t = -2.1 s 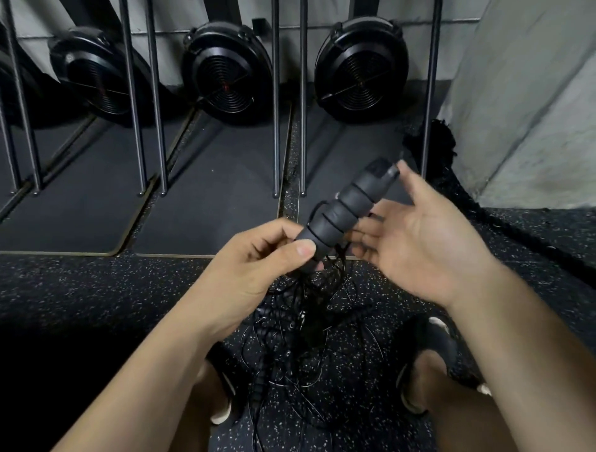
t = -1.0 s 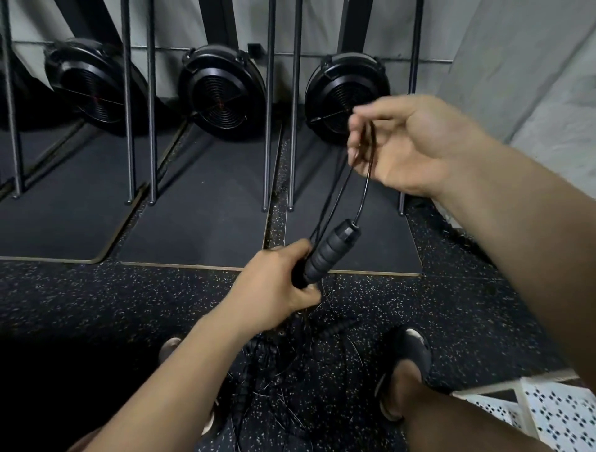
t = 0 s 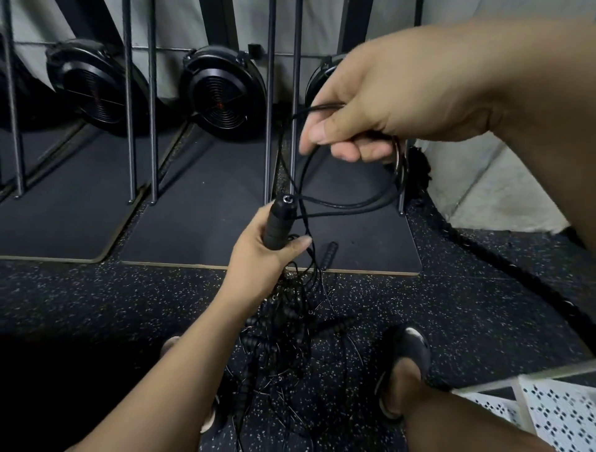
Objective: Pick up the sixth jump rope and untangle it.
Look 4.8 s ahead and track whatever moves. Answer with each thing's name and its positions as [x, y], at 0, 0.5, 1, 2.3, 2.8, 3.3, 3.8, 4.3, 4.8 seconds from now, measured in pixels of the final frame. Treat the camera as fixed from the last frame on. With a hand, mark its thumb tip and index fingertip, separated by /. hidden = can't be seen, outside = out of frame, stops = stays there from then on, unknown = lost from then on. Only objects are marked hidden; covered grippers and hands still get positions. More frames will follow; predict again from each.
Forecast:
black jump rope with foam handles: [279, 224] [259, 205] [242, 200] [272, 208] [300, 210] [359, 191] [427, 156] [427, 155] [414, 148]
left hand: [309, 238]/[296, 223] [296, 215]/[295, 234] [290, 217]/[289, 234] [308, 226]/[303, 239] [332, 233]/[322, 240] [324, 290]/[326, 277] [302, 264]/[307, 242] [273, 242]/[274, 232] [316, 277]/[316, 257]
right hand: [320, 131]/[318, 145] [327, 92]/[308, 146] [288, 257]/[293, 262] [280, 273]/[287, 250] [302, 256]/[293, 257] [347, 231]/[353, 232] [402, 196]/[408, 200] [410, 188]/[414, 195] [389, 191]/[395, 194]

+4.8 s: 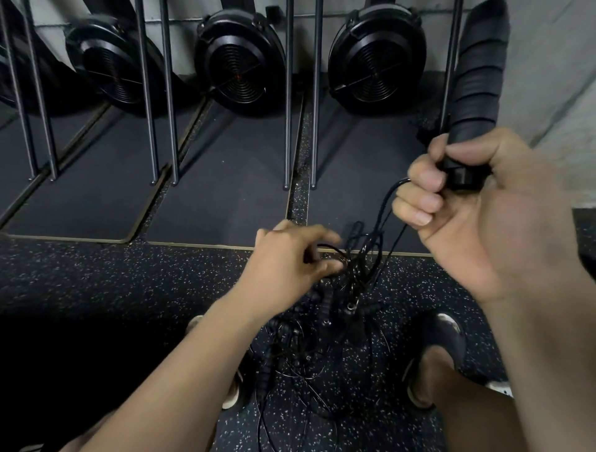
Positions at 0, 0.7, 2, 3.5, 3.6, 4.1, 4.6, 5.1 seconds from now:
black jump rope with foam handles: [478, 93] [454, 115] [442, 196] [358, 230] [332, 244] [310, 161] [313, 170] [311, 194]
left hand: [342, 262]/[341, 239] [371, 283]/[376, 288] [345, 233]/[331, 233] [328, 251]/[323, 258] [324, 253]/[318, 261] [291, 202]/[299, 200] [306, 219]/[309, 204] [358, 239]/[345, 235]
right hand: [441, 154]/[450, 157] [428, 153]/[418, 153] [385, 199]/[393, 205] [331, 242]/[335, 274] [346, 234]/[352, 262] [386, 250]/[389, 252] [357, 203]/[357, 227] [319, 128]/[328, 161]

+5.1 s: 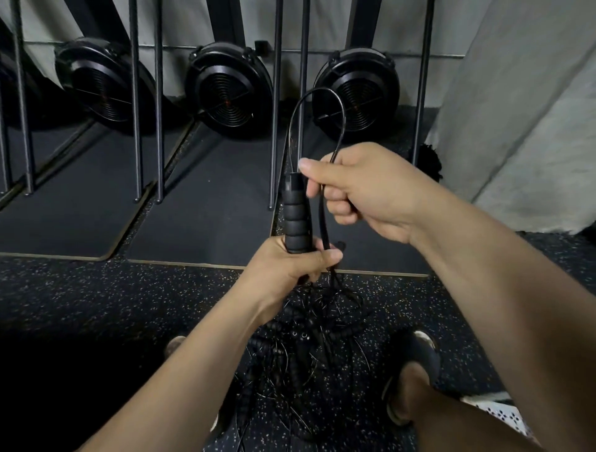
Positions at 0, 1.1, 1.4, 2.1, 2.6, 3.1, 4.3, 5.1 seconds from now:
black jump rope with foam handles: [297, 219] [305, 225] [291, 213] [283, 207] [289, 208] [287, 209] [404, 156] [441, 147]
left hand: [338, 259]/[327, 255] [338, 265]/[328, 271] [329, 250]/[318, 263] [316, 237]/[317, 231] [321, 237]/[312, 241] [319, 234]/[309, 250] [312, 303]/[311, 295] [346, 295]/[339, 289]
right hand: [305, 163]/[312, 191] [358, 131]/[343, 152] [314, 268]/[330, 262] [351, 245]/[366, 256] [347, 276]/[342, 268] [296, 277]/[299, 279] [347, 219]/[380, 232] [372, 201]/[390, 206]

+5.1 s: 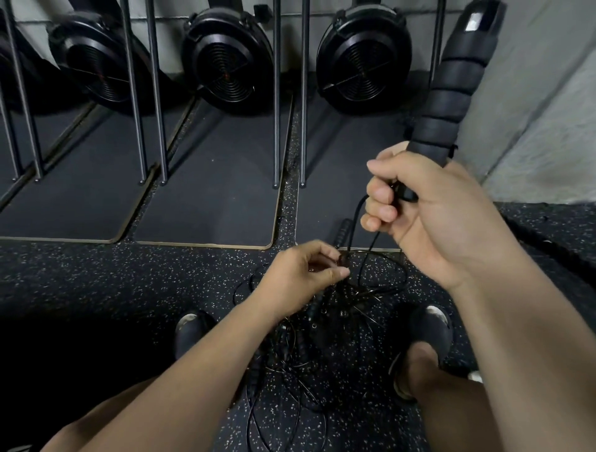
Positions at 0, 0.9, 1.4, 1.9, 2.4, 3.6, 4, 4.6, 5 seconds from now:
black jump rope with foam handles: [449, 101] [426, 151] [370, 188] [368, 189] [353, 195] [315, 254] [290, 191] [286, 178] [299, 215]
left hand: [345, 271]/[338, 265] [317, 241]/[323, 237] [317, 230]/[309, 219] [339, 245]/[324, 217] [336, 245]/[319, 225] [279, 302]/[262, 259] [270, 240]/[256, 214] [277, 221]/[271, 179] [334, 271]/[333, 239]
right hand: [368, 165]/[387, 170] [377, 189]/[379, 186] [326, 214]/[326, 219] [324, 189]/[305, 214] [317, 195]/[298, 227] [369, 201]/[372, 227] [380, 247]/[356, 198] [339, 176]/[353, 214] [288, 133]/[319, 154]

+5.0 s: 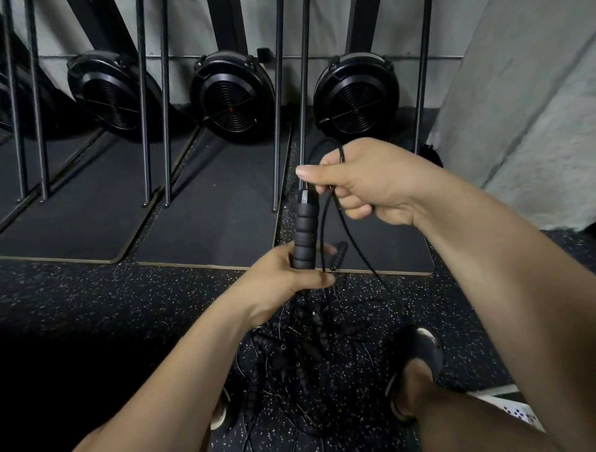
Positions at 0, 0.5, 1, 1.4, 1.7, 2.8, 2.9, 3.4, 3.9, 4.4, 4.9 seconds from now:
black jump rope with foam handles: [305, 238] [290, 230] [258, 214] [268, 215] [273, 218] [322, 229] [322, 230] [357, 244] [322, 263] [372, 212] [456, 166]
left hand: [335, 287]/[334, 259] [336, 257]/[319, 257] [304, 228]/[305, 232] [309, 233]/[305, 234] [314, 242]/[310, 240] [350, 252]/[347, 249] [349, 256]/[345, 259] [323, 258]/[329, 232] [297, 228]/[309, 218] [318, 294]/[322, 294] [324, 282]/[321, 299]
right hand: [299, 171]/[323, 187] [284, 174]/[303, 186] [320, 251]/[336, 275] [379, 151]/[398, 167] [400, 148]/[405, 161] [324, 288]/[312, 265] [326, 284]/[317, 265] [330, 253]/[334, 248] [302, 282]/[304, 283] [335, 224]/[340, 227] [408, 168]/[414, 173]

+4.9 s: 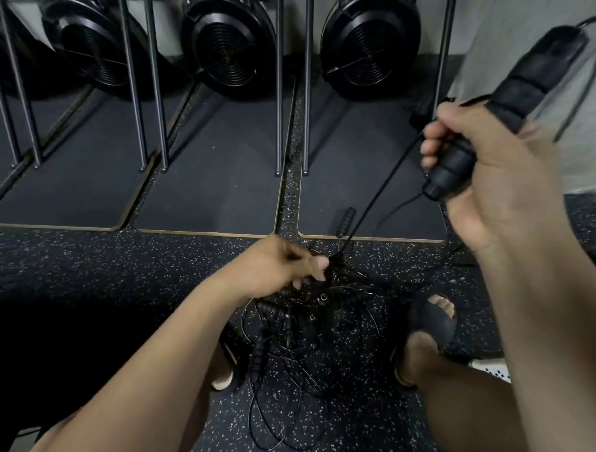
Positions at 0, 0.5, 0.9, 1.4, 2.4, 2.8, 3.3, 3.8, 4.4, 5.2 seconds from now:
black jump rope with foam handles: [508, 107] [454, 115] [502, 102] [348, 198] [477, 107] [456, 121] [408, 163] [360, 183] [442, 139] [396, 155]
left hand: [328, 255]/[325, 273] [347, 253]/[343, 258] [325, 250]/[316, 258] [333, 242]/[326, 244] [326, 259]/[325, 256] [348, 268]/[348, 271] [335, 236]/[339, 241] [340, 238]/[336, 239] [331, 254]/[328, 258] [330, 259]/[327, 259]
right hand: [441, 112]/[449, 118] [389, 123]/[398, 128] [434, 103]/[437, 97] [323, 225]/[332, 224] [412, 111]/[425, 119] [397, 119]/[410, 127] [365, 164]/[365, 162] [341, 214]/[344, 224] [391, 139]/[388, 142] [347, 177]/[355, 178]

